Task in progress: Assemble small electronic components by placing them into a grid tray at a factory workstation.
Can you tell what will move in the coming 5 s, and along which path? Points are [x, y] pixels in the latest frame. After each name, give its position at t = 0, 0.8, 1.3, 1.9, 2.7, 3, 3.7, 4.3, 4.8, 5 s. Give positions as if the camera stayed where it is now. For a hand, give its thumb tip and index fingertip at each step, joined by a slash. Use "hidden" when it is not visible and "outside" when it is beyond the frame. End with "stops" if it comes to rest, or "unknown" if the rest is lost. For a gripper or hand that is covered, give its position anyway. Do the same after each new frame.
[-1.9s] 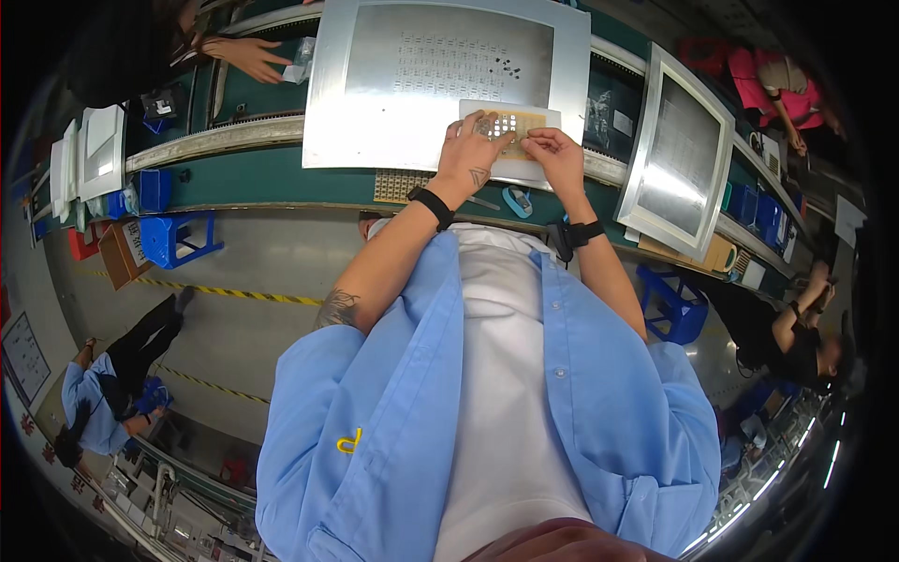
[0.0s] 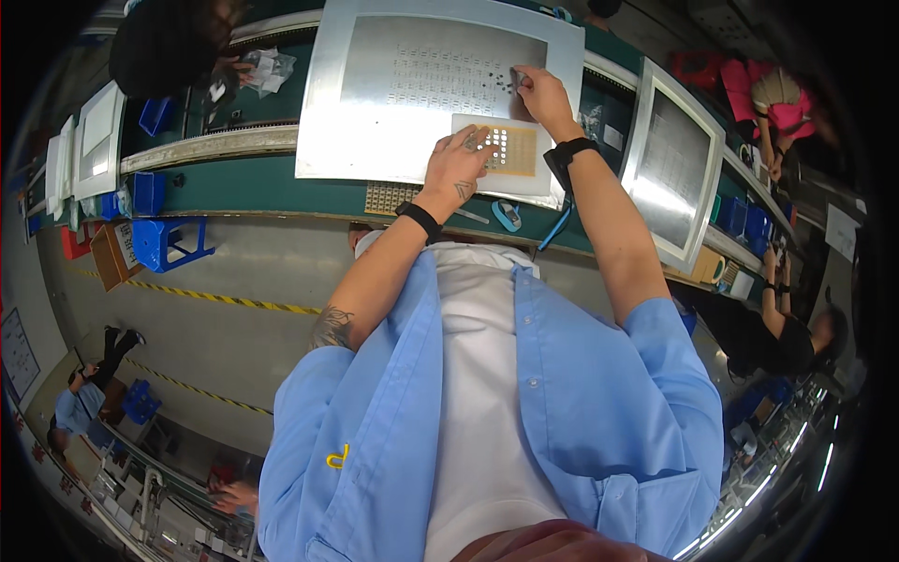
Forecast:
small dark electronic component: [514, 72] [538, 155] [510, 156] [499, 190] [504, 165] [503, 165] [503, 164] hidden hidden hidden
small dark electronic component: hidden hidden hidden hidden hidden hidden hidden [517, 85] [530, 146] [519, 135]
left hand: [481, 170]/[496, 149] [486, 167]/[501, 145] [503, 161]/[508, 156] [497, 192]/[498, 192] [486, 166]/[498, 142] [484, 167]/[497, 144] stops
right hand: [524, 83]/[520, 72] [536, 143]/[537, 140] [516, 167]/[514, 155] [503, 196]/[502, 184] [509, 168]/[510, 162] [509, 169]/[509, 163] [513, 167]/[510, 154] [519, 88]/[526, 84] [529, 149]/[532, 146] [523, 138]/[525, 132]

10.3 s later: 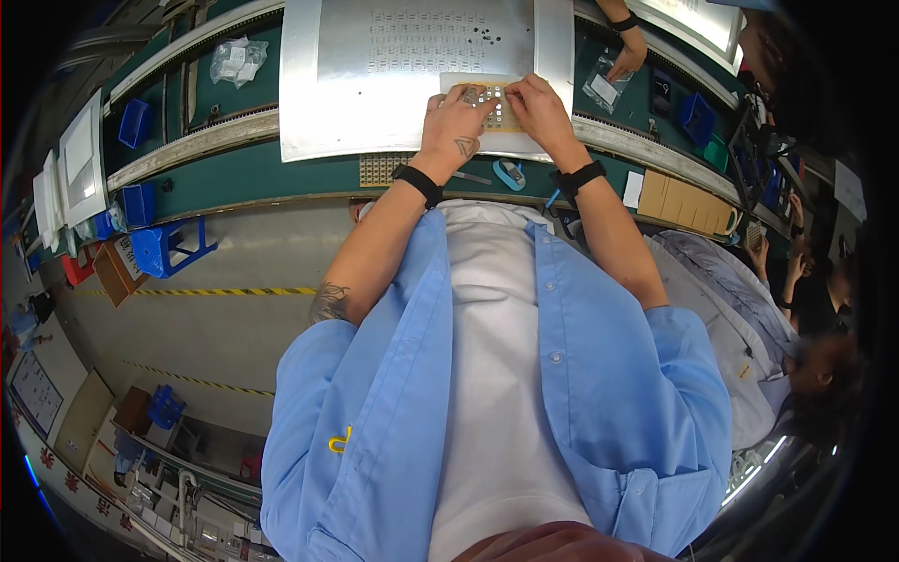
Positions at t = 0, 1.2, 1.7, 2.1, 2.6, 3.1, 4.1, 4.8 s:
small dark electronic component: hidden [524, 37] [529, 63] [517, 102] [510, 104] [501, 103] [497, 102] [499, 94]
left hand: [473, 128]/[496, 101] [469, 128]/[495, 100] [466, 122]/[498, 92] [470, 126]/[499, 92] [487, 103]/[493, 97] [488, 95]/[484, 92] [487, 97]/[482, 93] [396, 106]/[394, 103]
right hand: [510, 97]/[510, 94] [530, 34]/[532, 24] [527, 64]/[531, 58] [521, 103]/[519, 97] [510, 110]/[512, 102] [504, 111]/[505, 103] [499, 110]/[502, 102] [507, 100]/[504, 90]

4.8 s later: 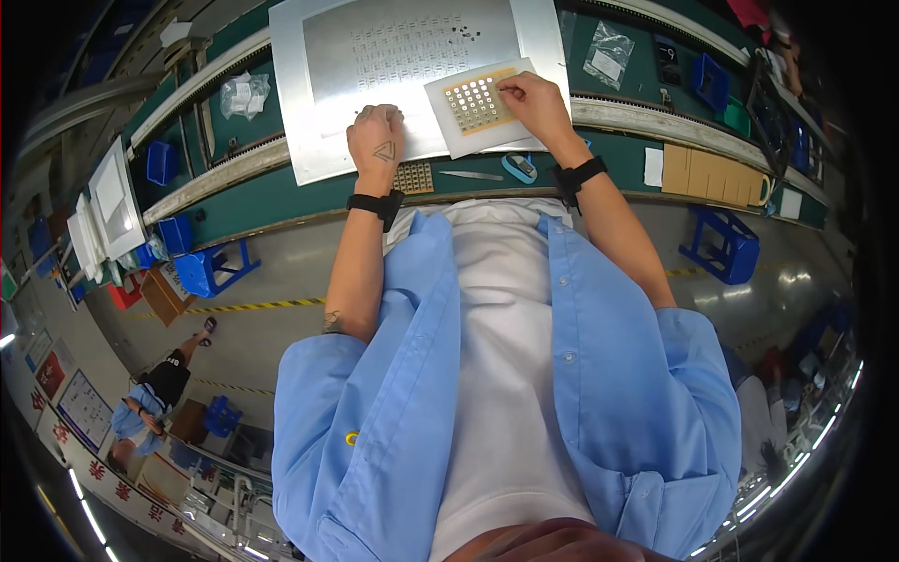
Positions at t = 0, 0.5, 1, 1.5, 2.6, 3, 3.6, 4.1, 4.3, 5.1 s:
small dark electronic component: hidden hidden hidden hidden hidden hidden hidden hidden [483, 32] [518, 96]
left hand: [397, 116]/[395, 114] [490, 128]/[482, 92] stops
right hand: [504, 93]/[501, 83] [509, 93]/[504, 81] [507, 90]/[505, 83] [504, 92]/[502, 85] [502, 85]/[500, 79] [504, 85]/[502, 79] [504, 99]/[499, 89] [502, 44]/[496, 30] [489, 32]/[483, 20] [524, 100]/[518, 94]

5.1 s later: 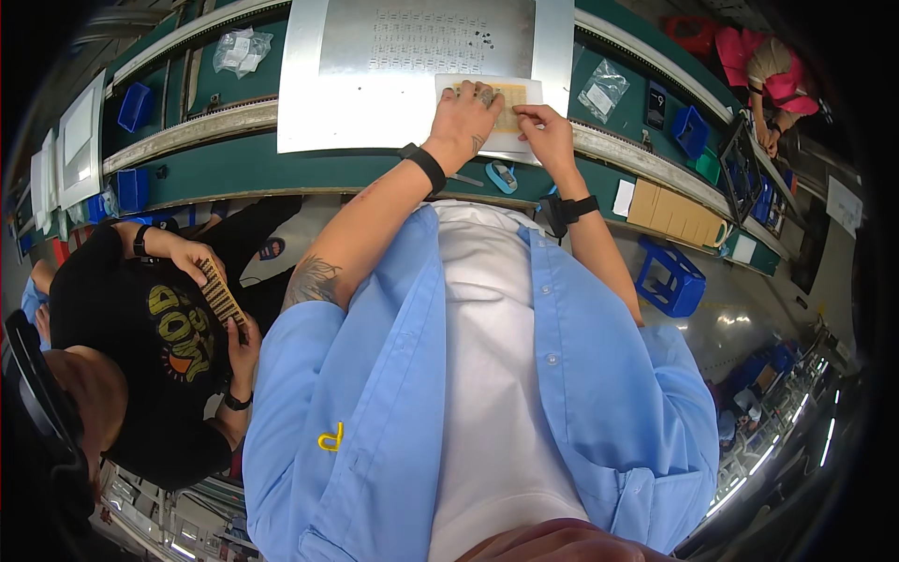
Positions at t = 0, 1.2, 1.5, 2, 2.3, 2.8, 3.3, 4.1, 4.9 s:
small dark electronic component: hidden hidden hidden hidden hidden [494, 48] [524, 76] [508, 107] [502, 108]
right hand: [521, 116]/[516, 110] [510, 103]/[510, 97] [508, 105]/[509, 100] [507, 106]/[506, 99] [506, 115]/[505, 108] [498, 52]/[501, 43] [519, 75]/[521, 73] [511, 112]/[511, 105] [510, 123]/[503, 112]

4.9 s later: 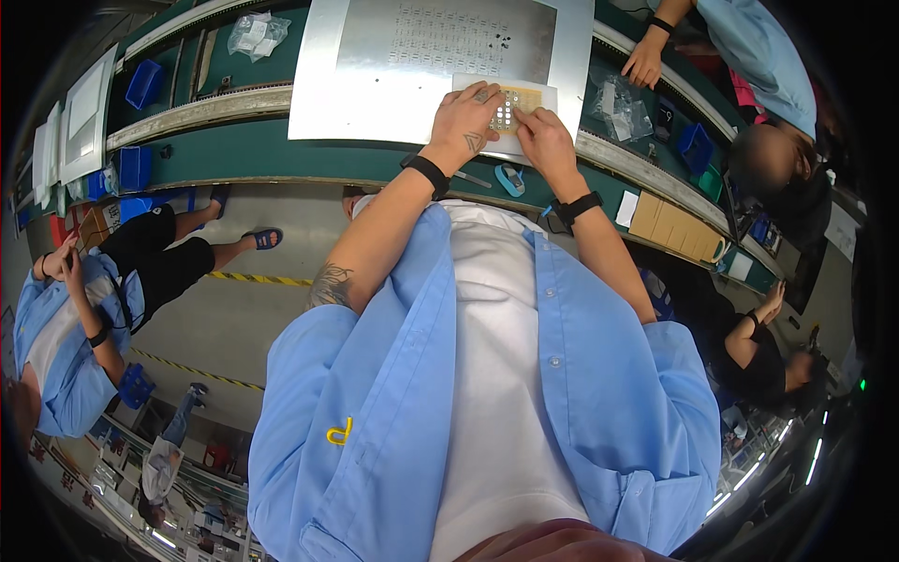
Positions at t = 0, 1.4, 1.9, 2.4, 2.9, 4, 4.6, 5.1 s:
metal tweezers: [473, 178] hidden [593, 93] [569, 28] hidden [587, 37] hidden hidden
small dark electronic component: hidden hidden hidden hidden [501, 44] [512, 140] [517, 117] [516, 119]
left hand: [493, 135]/[502, 96] [509, 17]/[509, 17] [530, 4]/outside [625, 372]/[655, 321] [363, 57]/[362, 49] [503, 144]/[505, 137] [490, 130]/[501, 102] [490, 129]/[500, 102]
right hand: [521, 125]/[515, 114] [457, 192]/[456, 184] [576, 103]/[588, 92] [554, 28]/[560, 21] [506, 44]/[507, 36] [518, 145]/[519, 135] [520, 122]/[520, 116] [520, 129]/[516, 119]

